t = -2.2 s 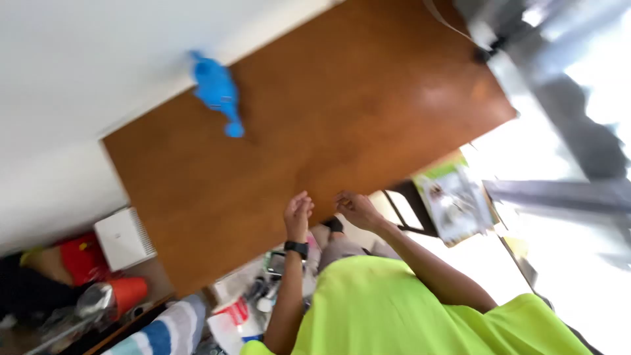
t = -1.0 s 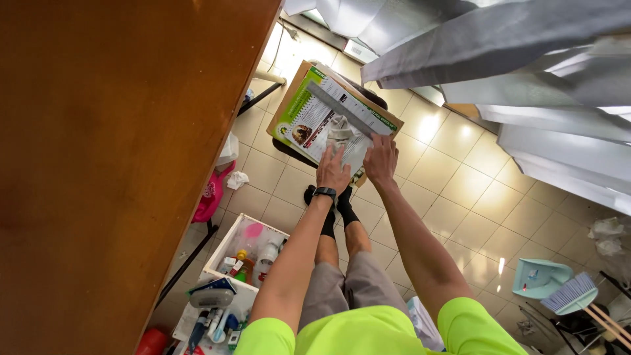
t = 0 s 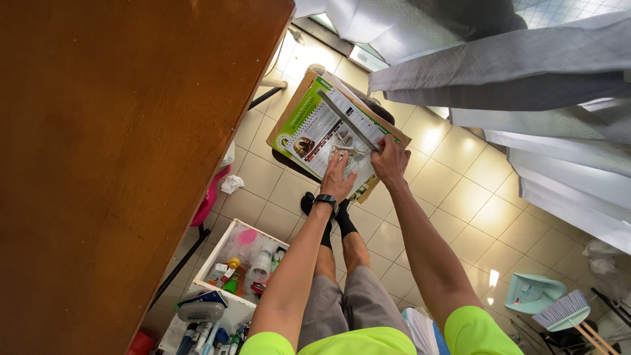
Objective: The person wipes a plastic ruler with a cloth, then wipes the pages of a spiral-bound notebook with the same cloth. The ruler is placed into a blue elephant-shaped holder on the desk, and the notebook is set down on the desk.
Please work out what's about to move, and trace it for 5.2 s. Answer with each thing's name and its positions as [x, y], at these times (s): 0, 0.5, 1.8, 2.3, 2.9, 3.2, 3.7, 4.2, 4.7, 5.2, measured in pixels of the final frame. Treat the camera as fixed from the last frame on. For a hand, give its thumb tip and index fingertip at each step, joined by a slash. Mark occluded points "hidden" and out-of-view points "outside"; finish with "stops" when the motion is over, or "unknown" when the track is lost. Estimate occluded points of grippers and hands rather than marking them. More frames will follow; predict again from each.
long silver-grey ruler: [350, 123] [325, 160] outside outside outside outside outside outside outside outside
small crumpled grey-white cloth: [344, 143] [344, 143] outside outside outside outside outside outside outside outside
left hand: [355, 172]/[347, 151] [333, 163]/[333, 168] outside outside outside outside outside outside outside outside
right hand: [371, 152]/[378, 145] [348, 173]/[351, 172] outside outside outside outside outside outside outside outside

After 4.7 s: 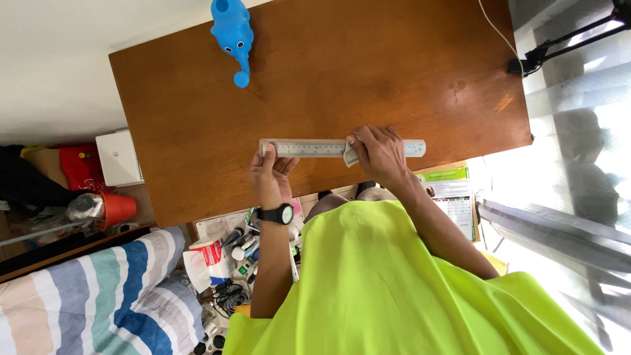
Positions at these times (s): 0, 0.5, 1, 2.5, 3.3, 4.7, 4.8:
long silver-grey ruler: [342, 148] [303, 145] [312, 139] [369, 134] [310, 135] [338, 153] [339, 151]
small crumpled grey-white cloth: [352, 154] [366, 143] [358, 146] [367, 130] [375, 135] [351, 118] [357, 114]
left hand: [271, 148]/[271, 147] [287, 143]/[289, 142] [286, 138]/[290, 136] [314, 144]/[306, 128] [284, 132]/[284, 123] [357, 146]/[346, 163] [353, 144]/[345, 161]
right hand: [348, 139]/[354, 138] [369, 130]/[372, 133] [358, 136]/[357, 123] [325, 148]/[317, 128] [375, 122]/[380, 125] [353, 112]/[357, 107] [359, 108]/[360, 106]

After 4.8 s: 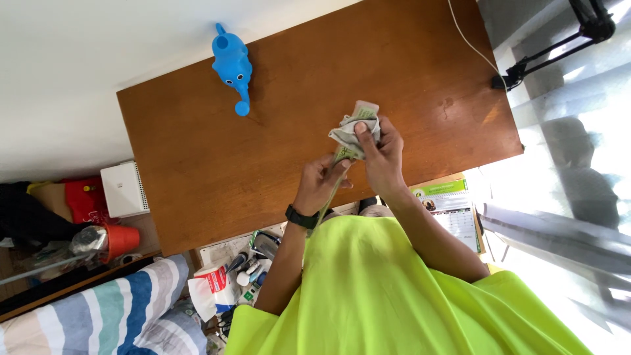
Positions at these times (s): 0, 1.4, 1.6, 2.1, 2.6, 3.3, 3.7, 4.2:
small crumpled grey-white cloth: [354, 133] [338, 160] [348, 144] [352, 155] [366, 126] [372, 109] [345, 139] [345, 157]
left hand: [351, 161]/[346, 177] [336, 175]/[336, 170] [347, 183]/[345, 177] [343, 177]/[340, 174] [335, 172]/[333, 168] [340, 181]/[339, 176] [347, 169]/[343, 164] [316, 144]/[315, 136]
right hand: [355, 127]/[356, 126] [336, 169]/[331, 151] [348, 144]/[355, 134] [349, 146]/[347, 139] [366, 141]/[358, 130] [377, 116]/[397, 106] [344, 150]/[355, 145] [340, 166]/[340, 142]

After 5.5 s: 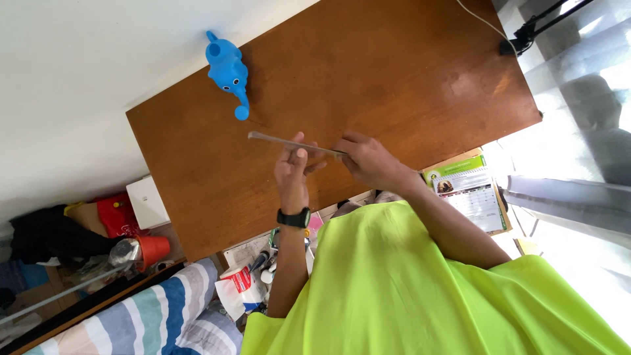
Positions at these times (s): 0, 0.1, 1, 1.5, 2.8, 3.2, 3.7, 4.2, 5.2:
long silver-grey ruler: [320, 149] [331, 152] [334, 159] [314, 157] [355, 171] [356, 174] [330, 169] [289, 143] [313, 157]
small crumpled grey-white cloth: hidden hidden [334, 151] [363, 129] [377, 97] [351, 107] [318, 139] [325, 113] [318, 98]
left hand: [304, 150]/[302, 137] [313, 148]/[309, 139] [321, 156]/[314, 142] [318, 156]/[314, 143] [361, 159]/[365, 168] [364, 160]/[364, 170] [341, 157]/[343, 174] [293, 166]/[295, 158] [301, 185]/[308, 173]
right hand: [341, 157]/[338, 157] [341, 153]/[329, 149] [332, 158]/[319, 139] [366, 141]/[358, 121] [378, 88]/[381, 90] [349, 115]/[349, 101] [308, 153]/[311, 139] [318, 115]/[326, 108] [315, 92]/[320, 102]

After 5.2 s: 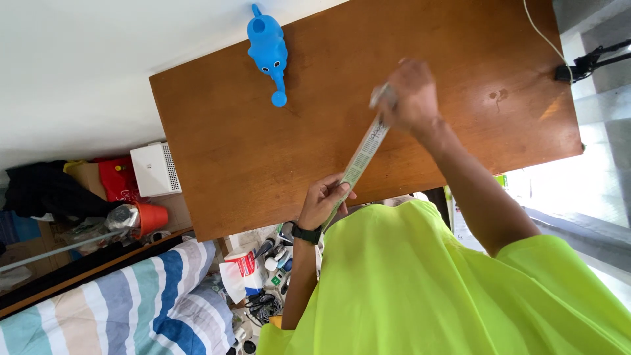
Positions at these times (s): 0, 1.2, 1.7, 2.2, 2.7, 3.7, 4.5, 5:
long silver-grey ruler: [363, 158] [334, 145] [318, 142] [302, 145] [304, 148] [342, 145] [336, 144] [334, 142]
small crumpled grey-white cloth: [383, 98] [347, 155] [357, 154] [380, 124] hidden hidden hidden hidden
left hand: [347, 185]/[352, 173] [307, 136]/[307, 136] [305, 137]/[307, 131] [295, 142]/[294, 135] [297, 146]/[296, 139] [339, 144]/[341, 138] [336, 145]/[337, 136] [328, 143]/[331, 133]
right hand: [382, 91]/[384, 102] [355, 159]/[332, 132] [368, 157]/[345, 140] [388, 129]/[380, 118] [361, 143]/[368, 147] [346, 144]/[347, 142] [354, 143]/[355, 146] [356, 137]/[364, 148]

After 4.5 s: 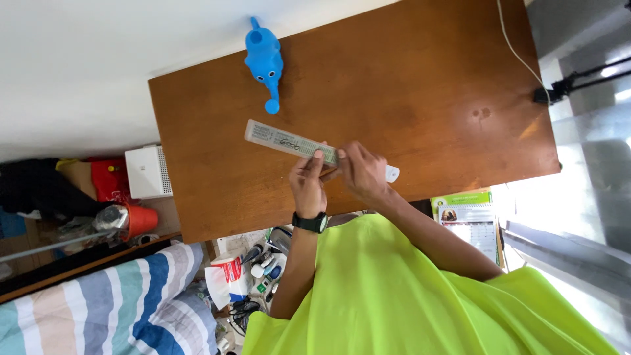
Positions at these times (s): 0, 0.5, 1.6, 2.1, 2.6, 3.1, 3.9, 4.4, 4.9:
long silver-grey ruler: [322, 152] [321, 150] [297, 157] [302, 158] [289, 146] [326, 180] [300, 190] [270, 125] outside
small crumpled grey-white cloth: hidden hidden hidden hidden [359, 140] [360, 106] [322, 137] [318, 169] [318, 169]
left hand: [323, 153]/[324, 145] [315, 151]/[319, 142] [292, 160]/[301, 149] [291, 159]/[299, 148] [298, 151]/[304, 142] [329, 181]/[336, 183] [313, 184]/[309, 199] [271, 127]/[279, 126] [239, 52]/[221, 37]
right hand: [340, 152]/[341, 155] [342, 146]/[349, 157] [336, 157]/[330, 140] [332, 159]/[326, 143] [372, 127]/[359, 126] [363, 81]/[362, 80] [303, 143]/[304, 127] [309, 139]/[310, 142] [263, 30]/[269, 36]

